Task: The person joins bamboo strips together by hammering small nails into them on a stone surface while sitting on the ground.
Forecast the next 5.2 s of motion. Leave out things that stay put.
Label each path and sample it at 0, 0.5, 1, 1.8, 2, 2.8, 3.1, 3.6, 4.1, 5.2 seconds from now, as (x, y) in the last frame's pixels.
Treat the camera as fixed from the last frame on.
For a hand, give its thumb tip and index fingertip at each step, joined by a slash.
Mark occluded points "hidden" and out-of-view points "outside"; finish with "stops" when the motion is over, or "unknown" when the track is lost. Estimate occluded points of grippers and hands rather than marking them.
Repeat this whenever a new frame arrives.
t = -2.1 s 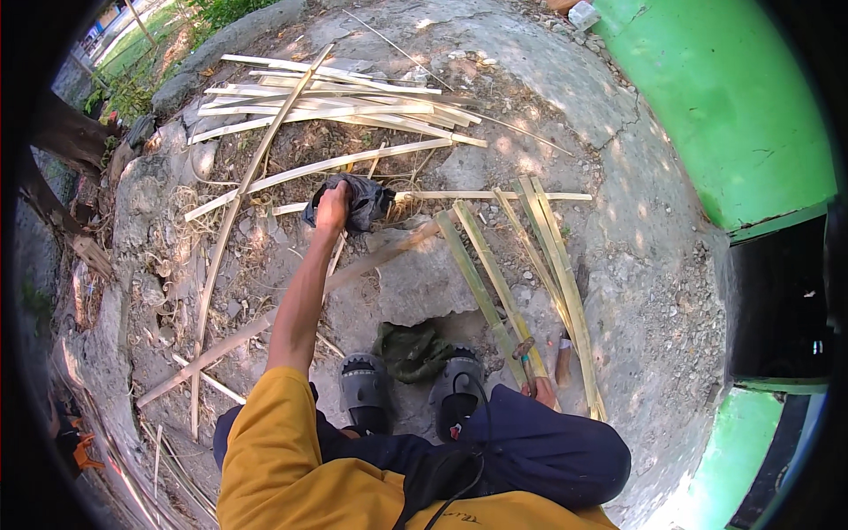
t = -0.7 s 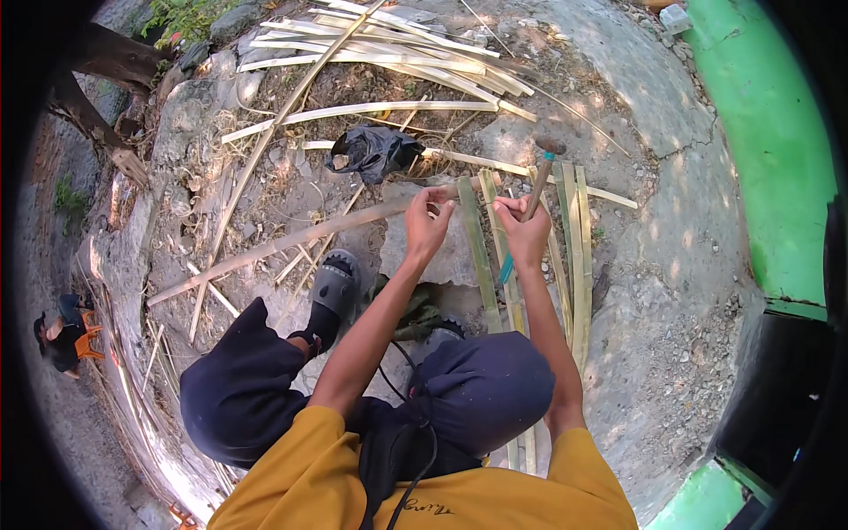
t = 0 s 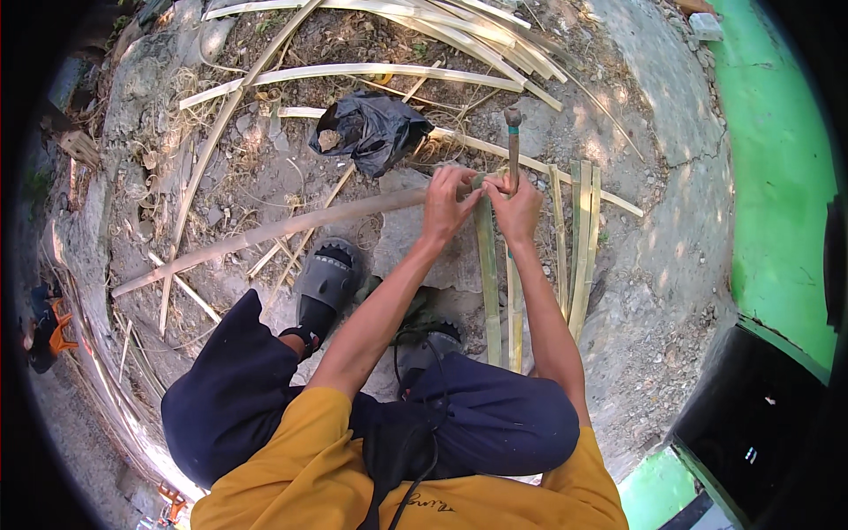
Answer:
left hand: (480, 187)/(473, 172) (478, 188)/(474, 175) (475, 181)/(470, 164) (476, 169)/(471, 165) stops

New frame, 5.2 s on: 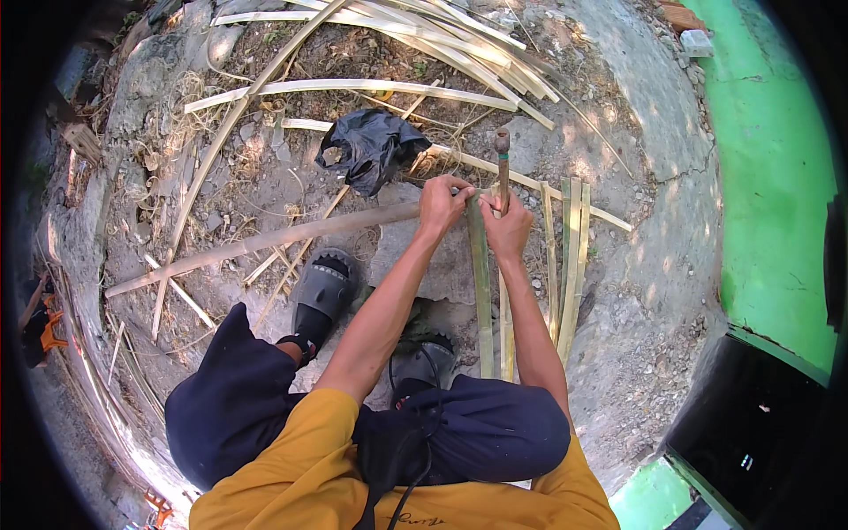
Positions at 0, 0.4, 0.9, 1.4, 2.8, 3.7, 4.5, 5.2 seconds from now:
hammer with teal-banded wooden handle: (504, 167) (503, 167) (502, 168) (501, 167) (547, 189) (509, 169) (500, 168) (496, 168)
left hand: (471, 186)/(468, 183) (472, 187)/(469, 183) (473, 188)/(469, 184) (474, 186)/(468, 181) (480, 244)/(477, 247) (480, 243)/(478, 245) (480, 244)/(478, 246) (472, 204)/(472, 189)
right hand: (483, 195)/(495, 194) (483, 196)/(495, 196) (483, 195)/(494, 195) (482, 196)/(493, 193) (511, 206)/(523, 214) (488, 197)/(496, 194) (485, 196)/(493, 192) (481, 197)/(490, 191)

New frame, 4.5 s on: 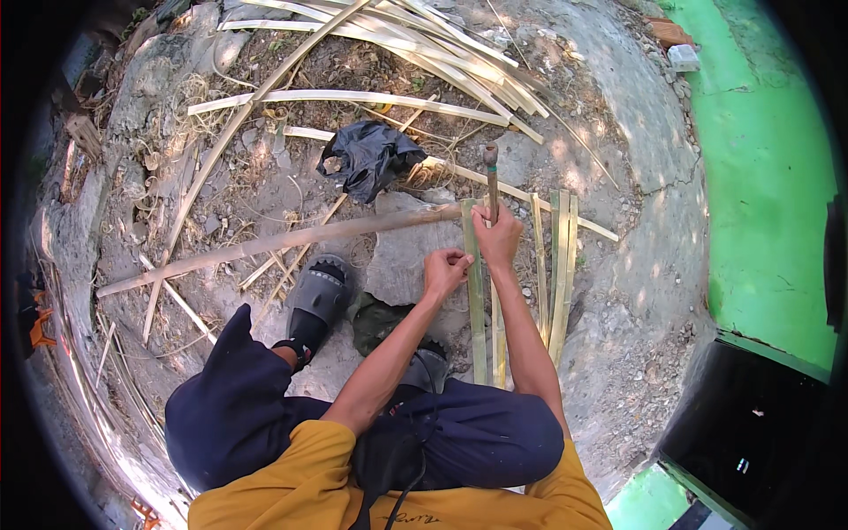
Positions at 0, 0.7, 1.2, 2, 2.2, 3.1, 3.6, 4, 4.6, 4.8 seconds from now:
hammer with teal-banded wooden handle: (492, 179) (488, 179) (489, 181) (518, 317) (504, 331) (501, 330) (498, 329) (498, 329) (514, 337) (512, 333)
left hand: (472, 253)/(470, 255) (464, 213)/(465, 199) (467, 209)/(470, 202) (469, 203)/(463, 201) (467, 202)/(462, 199) (475, 204)/(470, 201) (470, 203)/(465, 202) (469, 203)/(464, 201) (478, 203)/(472, 200) (476, 203)/(472, 199)
right hand: (477, 206)/(485, 203) (473, 207)/(482, 201) (473, 206)/(483, 200) (478, 330)/(499, 332) (469, 347)/(489, 348) (472, 346)/(490, 345) (469, 348)/(488, 345) (470, 348)/(488, 344) (482, 353)/(504, 350) (484, 351)/(511, 345)

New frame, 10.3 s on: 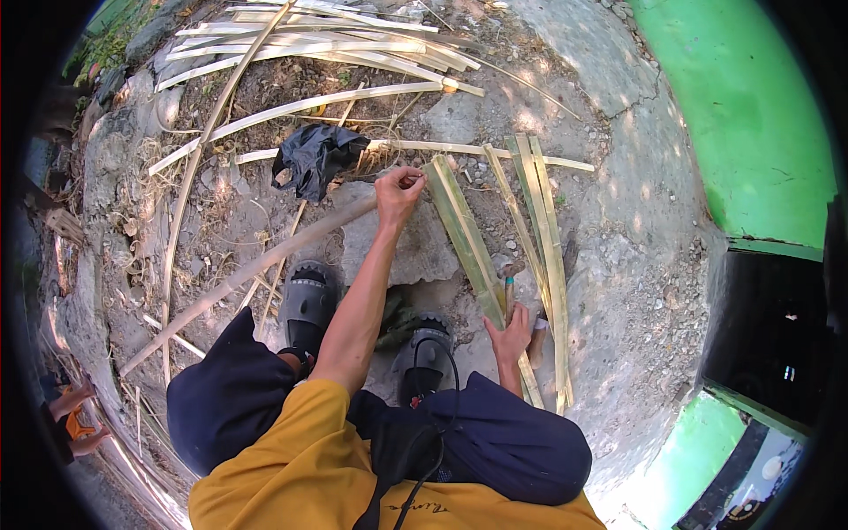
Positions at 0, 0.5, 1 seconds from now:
hammer with teal-banded wooden handle: (509, 289) (515, 296) (520, 335)
wide green bamboo strip: (461, 246) (467, 255) (471, 263)
right hand: (485, 316)/(514, 300) (491, 319)/(517, 309) (498, 357)/(518, 351)

